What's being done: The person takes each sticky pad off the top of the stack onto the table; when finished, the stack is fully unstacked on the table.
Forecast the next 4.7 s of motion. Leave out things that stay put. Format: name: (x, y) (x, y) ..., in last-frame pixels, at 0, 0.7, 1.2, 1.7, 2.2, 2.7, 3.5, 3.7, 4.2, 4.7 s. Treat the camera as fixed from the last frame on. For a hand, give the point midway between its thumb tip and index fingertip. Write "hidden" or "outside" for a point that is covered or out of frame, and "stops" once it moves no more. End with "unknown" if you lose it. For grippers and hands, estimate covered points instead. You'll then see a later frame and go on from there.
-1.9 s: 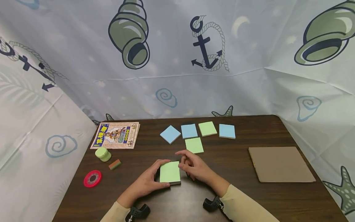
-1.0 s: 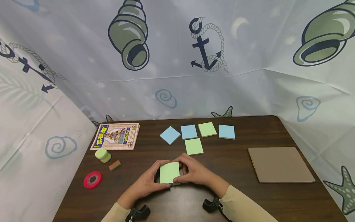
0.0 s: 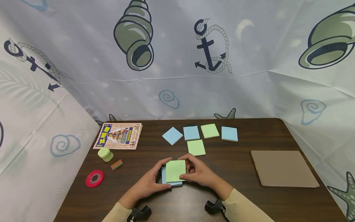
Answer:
green sticky note pad: (176, 171) (186, 164) (208, 146) (217, 146) stops
right hand: (174, 168) (187, 159) (206, 143) (213, 142) (210, 144) (210, 144) (195, 151) (189, 156) (174, 171) (173, 172)

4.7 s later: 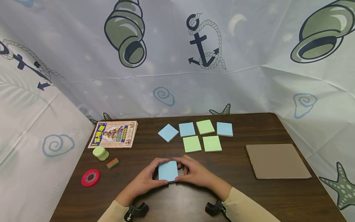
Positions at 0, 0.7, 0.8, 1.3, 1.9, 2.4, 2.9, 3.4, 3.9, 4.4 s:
blue sticky note pad: (168, 171) (170, 171) (171, 170) (183, 160) (212, 148) (229, 145) (232, 144) (230, 146) stops
right hand: (169, 169) (171, 169) (173, 168) (184, 154) (213, 147) (226, 144) (225, 145) (221, 147) (218, 147) (192, 154)

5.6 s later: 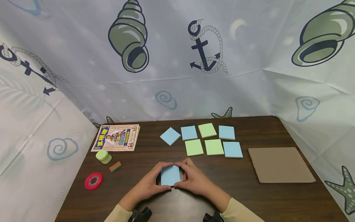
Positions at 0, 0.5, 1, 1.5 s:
blue sticky note pad: (170, 175) (173, 174) (177, 172) (192, 165)
right hand: (169, 174) (172, 173) (177, 165) (191, 161)

